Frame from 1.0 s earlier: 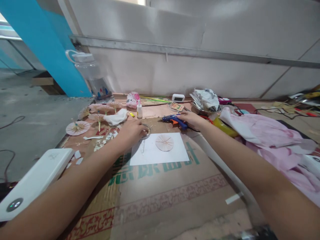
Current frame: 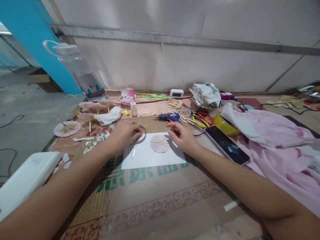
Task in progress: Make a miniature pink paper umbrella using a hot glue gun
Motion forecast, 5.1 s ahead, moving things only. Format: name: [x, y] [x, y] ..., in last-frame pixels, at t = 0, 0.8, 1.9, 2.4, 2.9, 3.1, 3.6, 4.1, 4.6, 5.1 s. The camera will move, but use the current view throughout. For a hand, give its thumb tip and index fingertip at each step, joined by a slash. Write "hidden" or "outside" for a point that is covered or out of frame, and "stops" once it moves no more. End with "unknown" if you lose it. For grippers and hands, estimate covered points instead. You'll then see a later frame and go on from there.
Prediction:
thin bamboo rib stick: hidden hidden hidden hidden [147, 127] hidden hidden hidden hidden [168, 142]
left hand: [141, 134]/[140, 135] [158, 137]/[157, 141] [155, 140]/[149, 143] [151, 156]/[153, 136] [151, 164]/[150, 133] [153, 156]/[150, 131] [162, 154]/[159, 138] [164, 137]/[162, 135] [168, 138]/[165, 140] [164, 150]/[163, 143]
right hand: [169, 132]/[166, 128] [161, 145]/[161, 140] [154, 138]/[147, 135] [168, 130]/[158, 129] [174, 129]/[168, 128] [175, 130]/[169, 128] [174, 130]/[170, 131] [174, 134]/[166, 130] [168, 142]/[166, 135] [170, 140]/[172, 141]

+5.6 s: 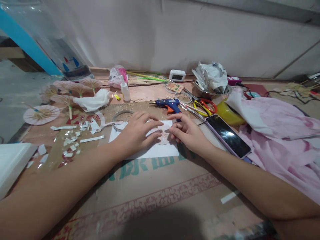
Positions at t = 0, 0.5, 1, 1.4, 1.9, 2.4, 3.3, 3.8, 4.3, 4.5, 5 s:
thin bamboo rib stick: [166, 132] [166, 131] [167, 130] [168, 133] [166, 139] [164, 139] stops
left hand: [162, 135]/[163, 127] [164, 131]/[162, 131] [166, 131]/[163, 133] [160, 133]/[162, 127] [155, 137]/[162, 131] [162, 143]/[161, 131] stops
right hand: [168, 129]/[169, 121] [167, 130]/[166, 128] [168, 127]/[169, 129] [170, 126]/[170, 130] [166, 132]/[168, 137] [164, 133]/[166, 138] [163, 135]/[164, 139] [164, 134]/[164, 138] [164, 135]/[163, 138] [165, 133]/[164, 135] [165, 136]/[164, 143]

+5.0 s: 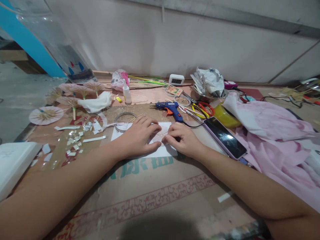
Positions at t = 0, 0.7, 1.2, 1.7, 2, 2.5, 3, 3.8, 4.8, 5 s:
left hand: [161, 143]/[161, 132] [161, 143]/[161, 132] [161, 141]/[163, 138] [162, 144]/[164, 143] [161, 144]/[164, 143] [162, 144]/[164, 143] [161, 144]/[164, 144] [161, 144]/[163, 144] [158, 137]/[160, 130] [156, 137]/[157, 131]
right hand: [165, 136]/[163, 144] [167, 135]/[165, 143] [167, 133]/[168, 142] [166, 136]/[169, 144] [166, 136]/[169, 144] [166, 135]/[169, 144] [166, 135]/[170, 144] [166, 135]/[169, 143] [166, 135]/[169, 144] [172, 126]/[174, 134]

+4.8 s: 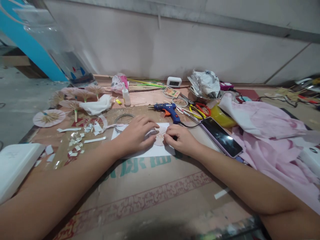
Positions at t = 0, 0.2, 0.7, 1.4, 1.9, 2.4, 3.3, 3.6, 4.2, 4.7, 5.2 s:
blue hot glue gun: [167, 109] [167, 109] [168, 109] [176, 97] [181, 112] [176, 125] [175, 129] stops
left hand: [156, 137]/[158, 130] [154, 136]/[155, 131] [154, 140]/[151, 132] [151, 139]/[152, 134] [152, 137]/[151, 132] [152, 140]/[155, 131] stops
right hand: [164, 135]/[167, 144] [170, 126]/[171, 134] [176, 119]/[175, 113] [174, 108]/[177, 107] [177, 116]/[178, 120] [173, 132]/[176, 131] [171, 138]/[179, 135] [171, 139]/[178, 135] stops

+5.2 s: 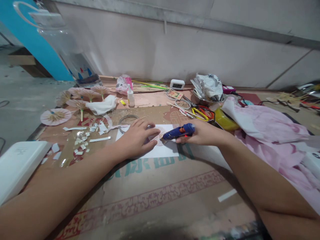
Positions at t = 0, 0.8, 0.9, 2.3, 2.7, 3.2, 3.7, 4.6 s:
blue hot glue gun: [180, 131] [180, 133] [180, 133] [181, 135] [181, 139] [190, 107] [166, 107] [164, 110]
left hand: [156, 141]/[160, 134] [157, 141]/[160, 133] [157, 141]/[160, 133] [156, 141]/[160, 133] [156, 141]/[160, 133] [156, 141]/[157, 130] [150, 128]/[151, 127] [135, 123]/[133, 128]
right hand: [176, 142]/[181, 139] [177, 144]/[179, 141] [177, 145]/[179, 141] [179, 147]/[179, 142] [178, 149]/[185, 144] [187, 107]/[190, 115] [160, 101]/[166, 107] [169, 121]/[168, 112]

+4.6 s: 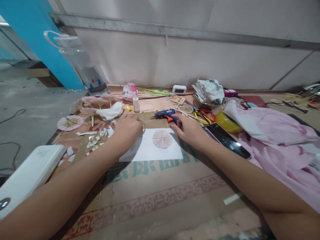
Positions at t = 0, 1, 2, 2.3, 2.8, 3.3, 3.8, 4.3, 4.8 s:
thin bamboo rib stick: hidden [165, 133] [165, 134] [166, 138] [167, 138] [167, 140] [167, 141] stops
left hand: [141, 127]/[138, 132] [162, 136]/[160, 140] [162, 134]/[160, 136] [166, 139]/[164, 140] [166, 138]/[163, 139] [165, 148]/[162, 138] [164, 145]/[162, 139] [161, 143]/[165, 136] [161, 143]/[165, 138]
right hand: [172, 125]/[171, 117] [167, 132]/[163, 130] [170, 131]/[171, 131] [166, 135]/[169, 135] [166, 134]/[167, 134] [168, 136]/[167, 137] [167, 136]/[167, 139] [166, 138]/[166, 141] [166, 140]/[166, 143]

